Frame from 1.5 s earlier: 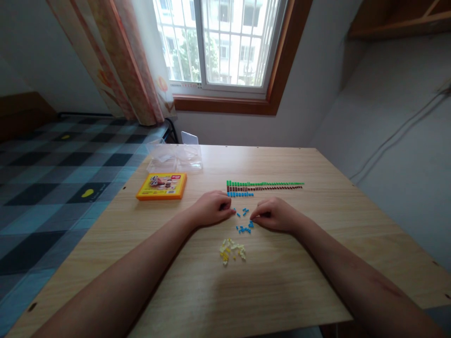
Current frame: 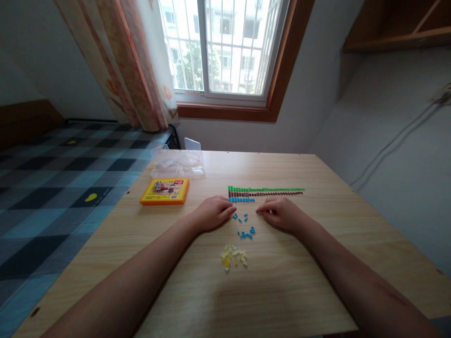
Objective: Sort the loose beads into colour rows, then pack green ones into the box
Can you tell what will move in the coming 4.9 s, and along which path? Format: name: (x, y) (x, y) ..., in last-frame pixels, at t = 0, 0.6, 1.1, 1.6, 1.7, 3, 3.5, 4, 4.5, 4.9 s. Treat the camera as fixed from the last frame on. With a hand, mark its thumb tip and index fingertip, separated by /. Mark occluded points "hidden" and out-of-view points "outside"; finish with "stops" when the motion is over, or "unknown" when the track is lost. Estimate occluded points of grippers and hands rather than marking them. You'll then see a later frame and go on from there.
small blue bead: (256, 212) (256, 200) (256, 200) (255, 200) (255, 200) (255, 200) (255, 200) (255, 200) hidden hidden
small blue bead: (246, 220) (246, 220) (246, 220) (246, 220) (246, 220) (259, 215) (262, 210) (259, 200) stops
right hand: (263, 213)/(257, 215) (260, 202)/(255, 200) (260, 201)/(255, 200) (260, 202)/(255, 201) (260, 202)/(255, 201) (266, 215)/(261, 219) (266, 211)/(263, 213) (262, 201)/(259, 201) stops

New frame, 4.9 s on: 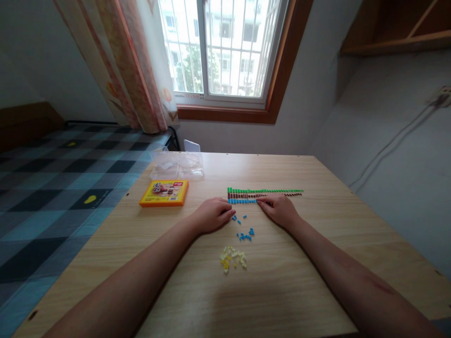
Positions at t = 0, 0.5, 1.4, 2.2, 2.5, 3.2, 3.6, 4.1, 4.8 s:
small blue bead: (245, 217) (245, 217) (251, 215) (260, 201) stops
small blue bead: (239, 223) (239, 223) (239, 223) (239, 223) (239, 223) (239, 223) (239, 223) (239, 222) (249, 219)
left hand: (235, 212)/(227, 221) (234, 212)/(227, 220) (235, 212)/(227, 220) (235, 212)/(227, 220) (235, 212)/(228, 221) (235, 212)/(228, 220) (235, 212)/(228, 221) (229, 216)/(231, 218) (229, 220)/(232, 222)
right hand: (260, 202)/(255, 202) (260, 202)/(256, 202) (256, 213)/(252, 216) (263, 203)/(259, 204) (263, 202)/(259, 202) (263, 202)/(258, 202) (262, 201)/(257, 200) (247, 222)/(239, 225) (251, 219)/(250, 222)

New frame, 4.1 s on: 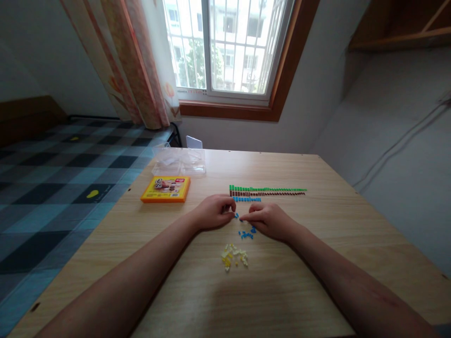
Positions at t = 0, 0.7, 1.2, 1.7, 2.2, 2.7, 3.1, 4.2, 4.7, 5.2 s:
small blue bead: (241, 220) (251, 217) (262, 214) (266, 211) (266, 203) (262, 199) (262, 199) (262, 200) (262, 200) hidden
small blue bead: (237, 215) (237, 215) (237, 215) (237, 215) (237, 215) (237, 215) (237, 215) (243, 216) (267, 200) (264, 199)
right hand: (248, 220)/(240, 222) (252, 217)/(251, 220) (263, 211)/(264, 215) (270, 203)/(269, 207) (269, 204)/(264, 206) (265, 200)/(261, 202) (266, 200)/(262, 202) (250, 219)/(244, 221) (270, 201)/(265, 202) (267, 200)/(262, 200)

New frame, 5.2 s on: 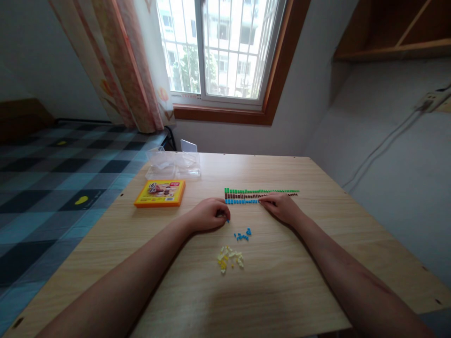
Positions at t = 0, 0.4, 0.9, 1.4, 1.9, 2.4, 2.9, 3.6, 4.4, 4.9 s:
small blue bead: (228, 222) (228, 222) (231, 221) (235, 221) (262, 202) stops
left hand: (221, 219)/(229, 222) (222, 219)/(229, 222) (224, 218)/(231, 220) (222, 216)/(225, 218) (222, 217)/(224, 218) (222, 217)/(224, 219) (222, 218)/(224, 219) (222, 217)/(224, 219) (228, 225)/(234, 228) (234, 235)/(240, 236)
right hand: (262, 202)/(257, 203) (262, 203)/(256, 203) (254, 208)/(247, 209) (242, 223)/(234, 223) (266, 203)/(261, 204) (265, 201)/(259, 202) (264, 202)/(259, 204) (264, 201)/(259, 203) (255, 227)/(249, 229) (257, 228)/(249, 233)

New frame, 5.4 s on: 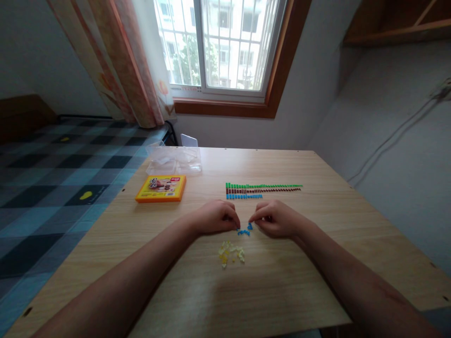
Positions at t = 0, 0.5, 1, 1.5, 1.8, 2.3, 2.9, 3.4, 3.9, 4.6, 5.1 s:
small blue bead: hidden hidden hidden (248, 227) (249, 223) (250, 216) stops
small blue bead: hidden hidden hidden hidden hidden hidden hidden (250, 234) (254, 217) hidden hidden
left hand: (234, 227)/(239, 230) (237, 226)/(236, 222) (237, 220)/(232, 220) (237, 218)/(230, 219) (236, 219)/(231, 219) (238, 224)/(230, 222) stops
right hand: (259, 222)/(250, 226) (262, 223)/(248, 227) (256, 222)/(247, 223) (253, 228)/(247, 231) (254, 223)/(249, 226) (255, 216)/(250, 219) (257, 229)/(252, 233) (264, 233)/(249, 239) (265, 216)/(254, 220) (253, 223)/(247, 226) (251, 223)/(247, 225)

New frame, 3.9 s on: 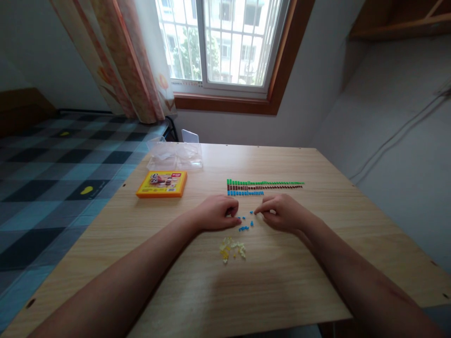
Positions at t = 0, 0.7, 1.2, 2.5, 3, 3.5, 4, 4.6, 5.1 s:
small blue bead: (255, 213) hidden hidden (255, 212) (255, 213) (265, 203) (266, 197) (264, 191) (265, 192)
left hand: (239, 222)/(230, 218) (238, 222)/(230, 218) (238, 222)/(230, 218) (241, 215)/(231, 217) (237, 205)/(228, 214) (237, 206)/(227, 214) (234, 204)/(222, 210) stops
right hand: (266, 213)/(255, 216) (254, 219)/(248, 222) (252, 219)/(248, 221) (261, 207)/(257, 211) (258, 214)/(255, 215) (270, 204)/(265, 206) (269, 197)/(266, 199) (266, 192)/(263, 193) (267, 191)/(264, 191)

